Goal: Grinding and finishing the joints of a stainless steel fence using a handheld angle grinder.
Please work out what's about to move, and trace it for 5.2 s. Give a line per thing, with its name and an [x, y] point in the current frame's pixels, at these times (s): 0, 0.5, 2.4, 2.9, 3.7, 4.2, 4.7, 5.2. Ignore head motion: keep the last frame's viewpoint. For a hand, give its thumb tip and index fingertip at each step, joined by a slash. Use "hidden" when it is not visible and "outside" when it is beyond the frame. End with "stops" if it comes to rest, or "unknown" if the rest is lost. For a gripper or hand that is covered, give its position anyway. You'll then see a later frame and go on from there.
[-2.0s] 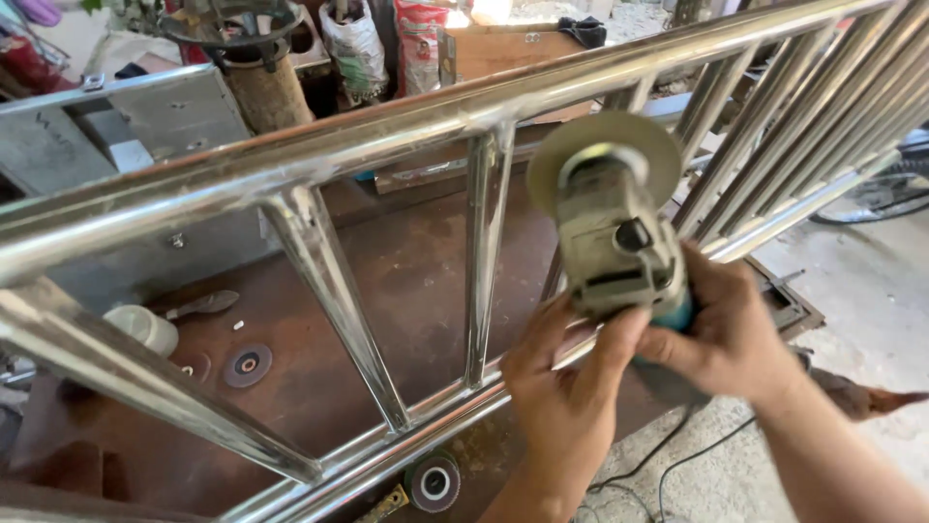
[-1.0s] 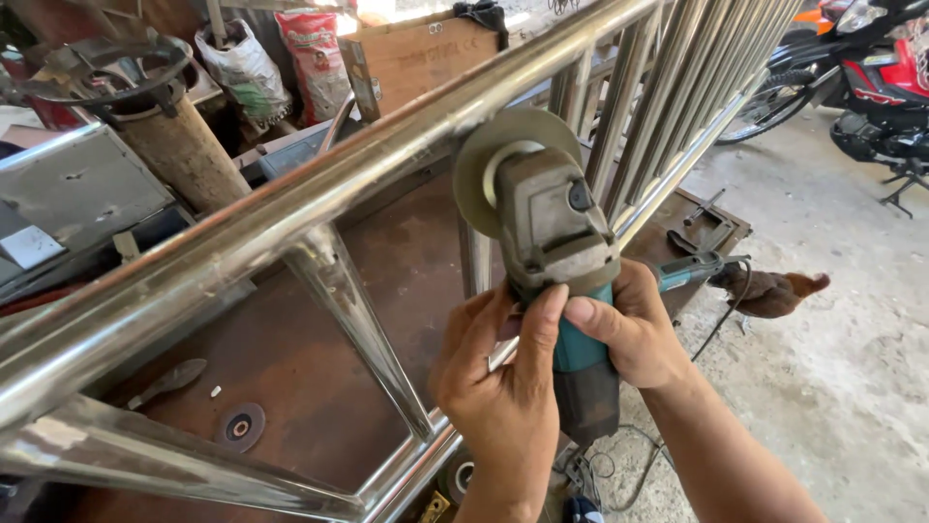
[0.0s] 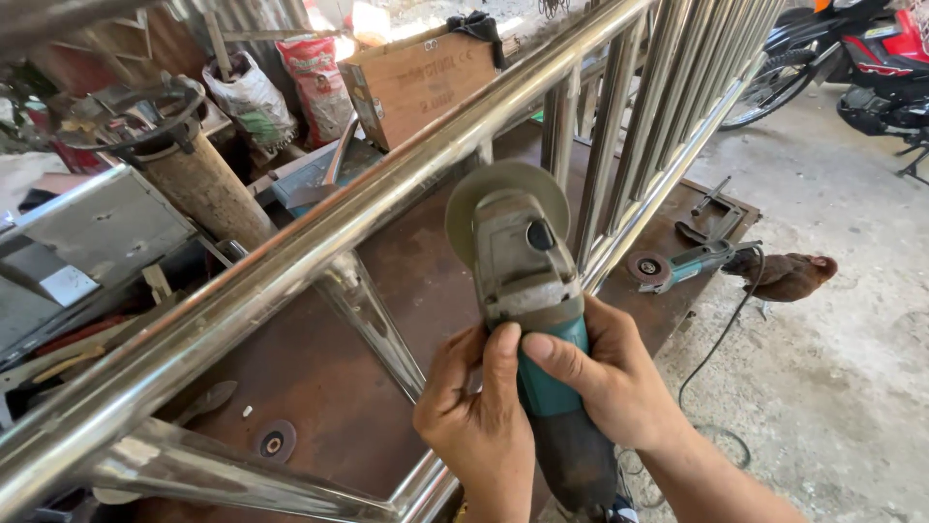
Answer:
teal angle grinder with tan disc and black cord: [540, 320] [540, 326] outside outside [603, 337] [590, 264] [590, 260] [580, 271]
left hand: [511, 333]/[506, 332] [531, 404]/[492, 352] [567, 514]/outside unknown
right hand: [534, 346]/[521, 315] [553, 356]/[528, 338] outside outside [631, 354]/[578, 339] [606, 278]/[551, 292] [608, 267]/[527, 276] [599, 278]/[523, 288]

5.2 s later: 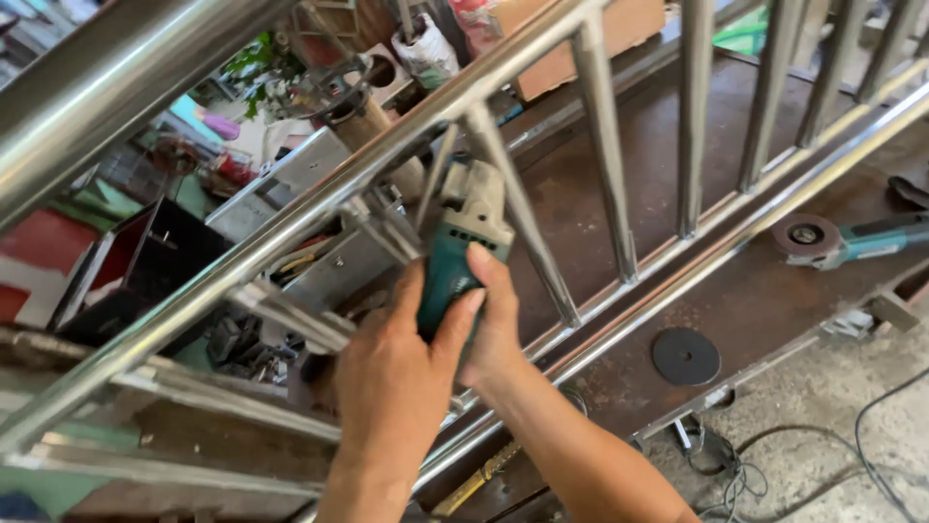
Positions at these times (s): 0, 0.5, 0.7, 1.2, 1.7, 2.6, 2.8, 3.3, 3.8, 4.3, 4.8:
teal angle grinder with tan disc and black cord: [463, 247] [435, 290] [404, 303] [390, 298] [392, 304] [410, 298] [414, 296] [414, 318] [384, 322] [368, 326] [356, 335]
left hand: [475, 301]/[424, 266] [400, 337]/[448, 318] [387, 336]/[416, 339] [361, 328]/[398, 311] [369, 338]/[392, 313] [395, 334]/[405, 325] [402, 331]/[406, 321] [391, 350]/[410, 327] [333, 346]/[378, 326] [306, 348]/[358, 337] [299, 358]/[357, 337]
right hand: [486, 255]/[443, 254] [410, 330]/[443, 269] [375, 344]/[417, 290] [363, 336]/[397, 275] [365, 343]/[395, 289] [384, 341]/[410, 288] [391, 340]/[411, 292] [378, 356]/[416, 302] [376, 360]/[406, 303] [369, 364]/[407, 310] [348, 372]/[388, 318]

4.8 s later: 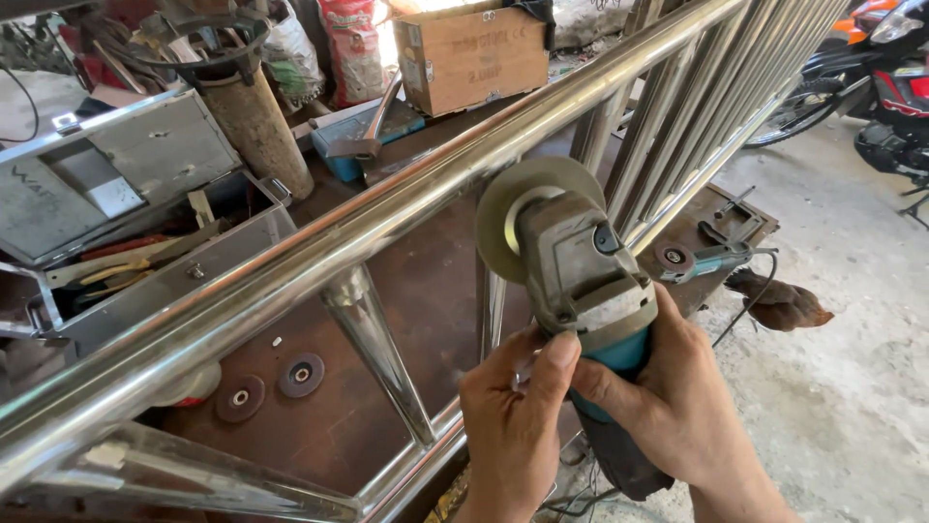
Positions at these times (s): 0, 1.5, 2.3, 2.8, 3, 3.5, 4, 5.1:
teal angle grinder with tan disc and black cord: [595, 317] [605, 331] [558, 333] [596, 319] [604, 306] [600, 271] [586, 261] [466, 332]
left hand: [564, 348]/[575, 323] [552, 347]/[590, 355] [497, 342]/[549, 396] [551, 330]/[584, 352] [574, 326]/[592, 332] [610, 310]/[601, 303] [631, 293]/[607, 290] [455, 420]/[388, 374]
right hand: [569, 369]/[593, 299] [570, 372]/[609, 314] [524, 378]/[598, 312] [568, 362]/[603, 301] [588, 350]/[584, 287] [622, 298]/[570, 271] [610, 265]/[547, 259] [518, 353]/[457, 336]

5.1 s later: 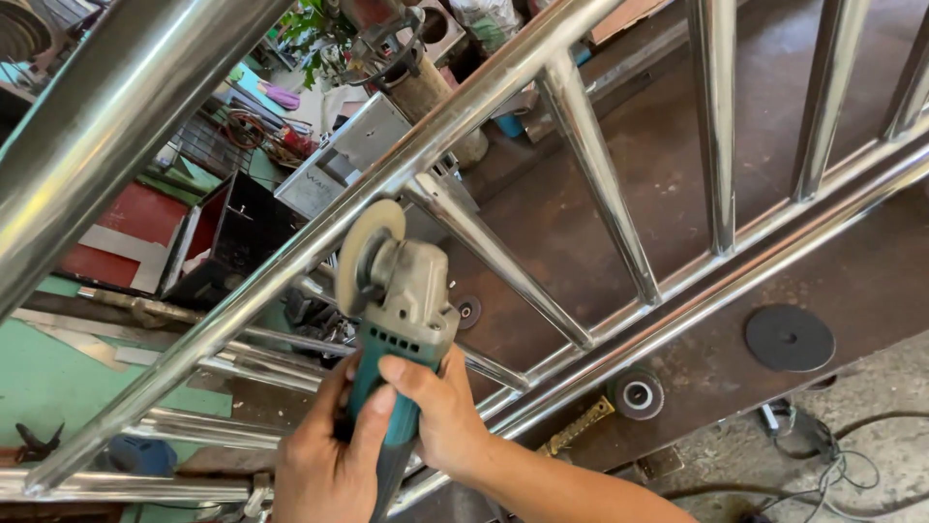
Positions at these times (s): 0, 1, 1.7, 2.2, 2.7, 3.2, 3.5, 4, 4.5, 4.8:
teal angle grinder with tan disc and black cord: [402, 341] [416, 309] [385, 331] [374, 339] [370, 331] [383, 338] [388, 338] [469, 341] [462, 320] [454, 317]
left hand: [385, 406]/[366, 361] [420, 400]/[351, 327] [389, 427]/[325, 339] [379, 435]/[342, 353] [373, 433]/[338, 350] [388, 448]/[348, 354] [398, 453]/[352, 364] [421, 422]/[419, 352] [421, 357]/[481, 354] [411, 353]/[468, 362]
right hand: [390, 372]/[368, 349] [458, 308]/[386, 308] [435, 336]/[367, 325] [409, 350]/[363, 333] [404, 351]/[364, 333] [418, 358]/[376, 338] [429, 358]/[380, 346] [484, 332]/[497, 295] [431, 351]/[476, 304] [432, 349]/[473, 301]

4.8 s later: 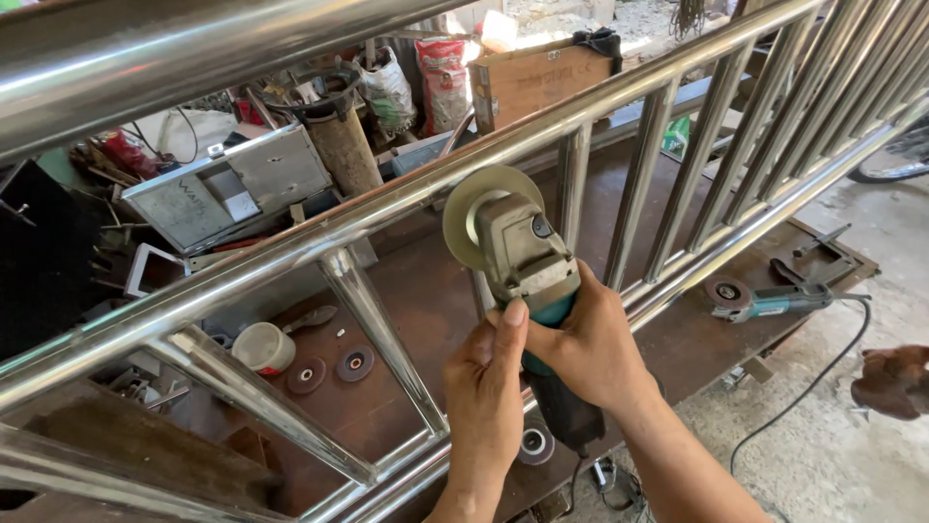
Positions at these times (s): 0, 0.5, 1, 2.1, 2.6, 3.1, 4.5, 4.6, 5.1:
teal angle grinder with tan disc and black cord: [537, 291] [564, 281] [581, 273] [610, 289] [516, 327] [506, 327] [506, 341] [507, 347] [484, 353]
left hand: [517, 317]/[548, 335] [548, 303]/[572, 308] [586, 304]/[584, 313] [636, 310]/[626, 312] [510, 361]/[520, 369] [509, 355]/[510, 356] [499, 378]/[519, 365] [510, 380]/[527, 375] [511, 391]/[473, 354]
right hand: [505, 324]/[533, 284] [543, 319]/[549, 279] [578, 313]/[558, 271] [597, 340]/[597, 279] [531, 369]/[495, 320] [521, 360]/[481, 329] [512, 392]/[492, 333] [511, 400]/[497, 333] [526, 392]/[496, 321]

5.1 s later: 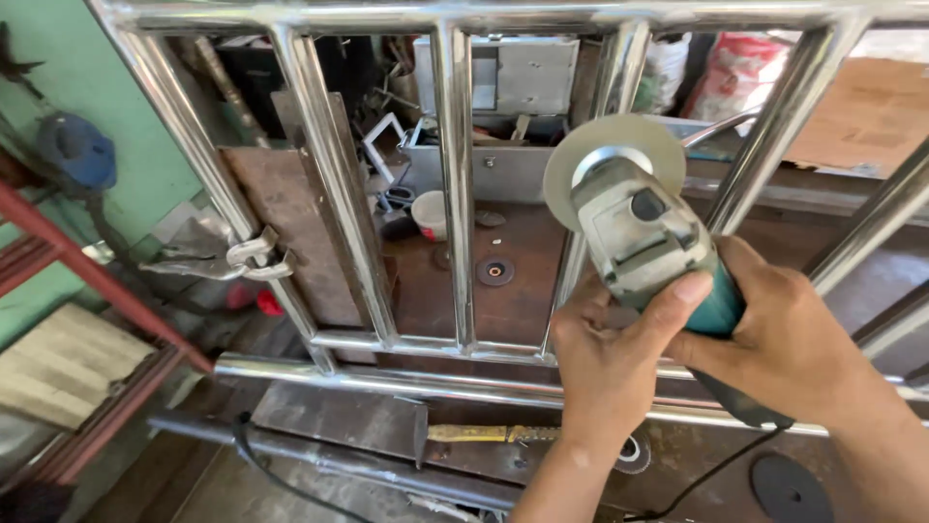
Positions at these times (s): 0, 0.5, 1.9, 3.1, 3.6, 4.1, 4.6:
teal angle grinder with tan disc and black cord: [671, 269] [570, 171] [530, 144] outside [788, 291] [781, 273] [827, 353]
left hand: [694, 289]/[669, 250] [549, 217]/[556, 213] [475, 189]/[495, 157] [748, 267]/[748, 226] [741, 324]/[741, 299] [725, 305]/[731, 282] [745, 389]/[759, 371]
right hand: [677, 344]/[694, 262] [579, 227]/[638, 146] [535, 217]/[594, 161] [888, 447]/outside [754, 329]/[762, 291] [755, 300]/[756, 268] [869, 372]/[847, 335]

